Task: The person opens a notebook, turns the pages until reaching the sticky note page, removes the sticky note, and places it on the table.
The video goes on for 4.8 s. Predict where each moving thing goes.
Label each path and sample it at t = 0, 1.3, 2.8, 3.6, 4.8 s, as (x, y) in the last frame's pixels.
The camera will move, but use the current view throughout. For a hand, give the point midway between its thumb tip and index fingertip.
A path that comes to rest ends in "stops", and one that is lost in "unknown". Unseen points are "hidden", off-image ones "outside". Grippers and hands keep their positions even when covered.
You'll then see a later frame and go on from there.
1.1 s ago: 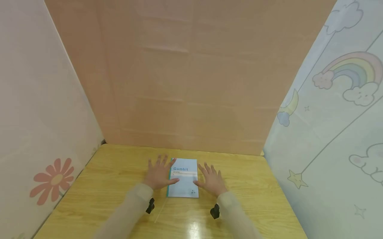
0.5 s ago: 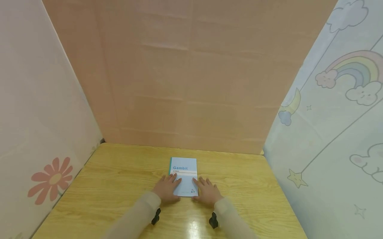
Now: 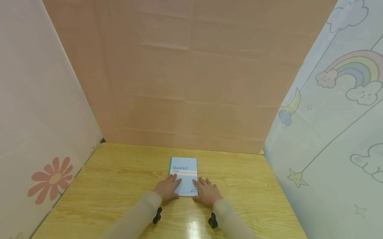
light blue Gambit notebook: (183, 177) (183, 175) (170, 175) (168, 176) (171, 174)
left hand: (183, 191) (182, 186) (146, 176) (150, 185) (189, 194)

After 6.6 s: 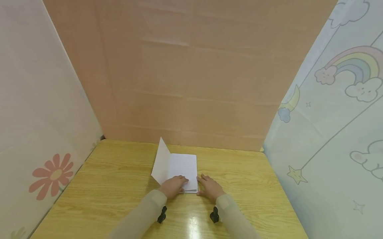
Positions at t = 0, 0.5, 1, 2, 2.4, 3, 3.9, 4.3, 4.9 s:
left hand: (189, 189) (192, 185) (191, 185) (158, 177) (150, 183) (148, 185) (149, 185) (152, 181) (190, 179)

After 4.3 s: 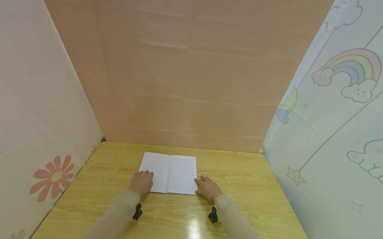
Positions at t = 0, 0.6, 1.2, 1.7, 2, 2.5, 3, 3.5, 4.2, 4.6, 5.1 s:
left hand: (152, 182) (190, 180) (190, 192) (190, 191) (190, 191) (189, 191) stops

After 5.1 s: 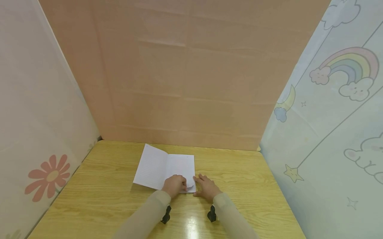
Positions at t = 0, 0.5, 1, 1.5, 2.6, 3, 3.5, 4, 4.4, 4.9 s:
left hand: (189, 193) (191, 185) (185, 182) (162, 171) (142, 188) (146, 182) (148, 185) unknown

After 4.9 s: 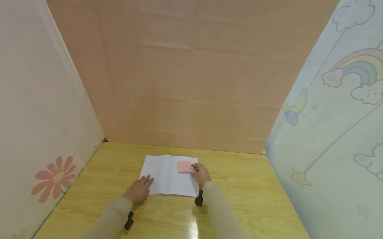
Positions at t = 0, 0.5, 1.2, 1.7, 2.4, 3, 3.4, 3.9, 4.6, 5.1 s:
pink sticky note: (185, 167) (185, 167) (186, 164) (189, 162) (193, 160) (195, 158) (206, 158) (215, 168) (214, 179) (214, 182)
right hand: (193, 172) (193, 173) (195, 170) (198, 170) (201, 169) (204, 166) (216, 164) (224, 171) (225, 186) (226, 190)

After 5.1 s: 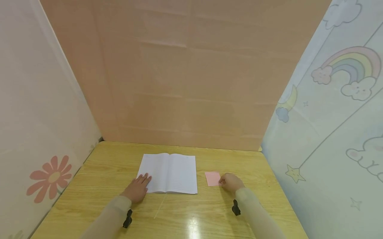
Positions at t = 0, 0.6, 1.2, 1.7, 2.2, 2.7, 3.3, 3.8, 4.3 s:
light blue Gambit notebook: (168, 173) (168, 173) (168, 173) (168, 173) (167, 173) (167, 173) (171, 171) (181, 172) (183, 172)
right hand: (225, 186) (208, 178) (198, 188) (196, 193) (196, 193) (196, 193) (196, 193) (197, 193) (201, 186)

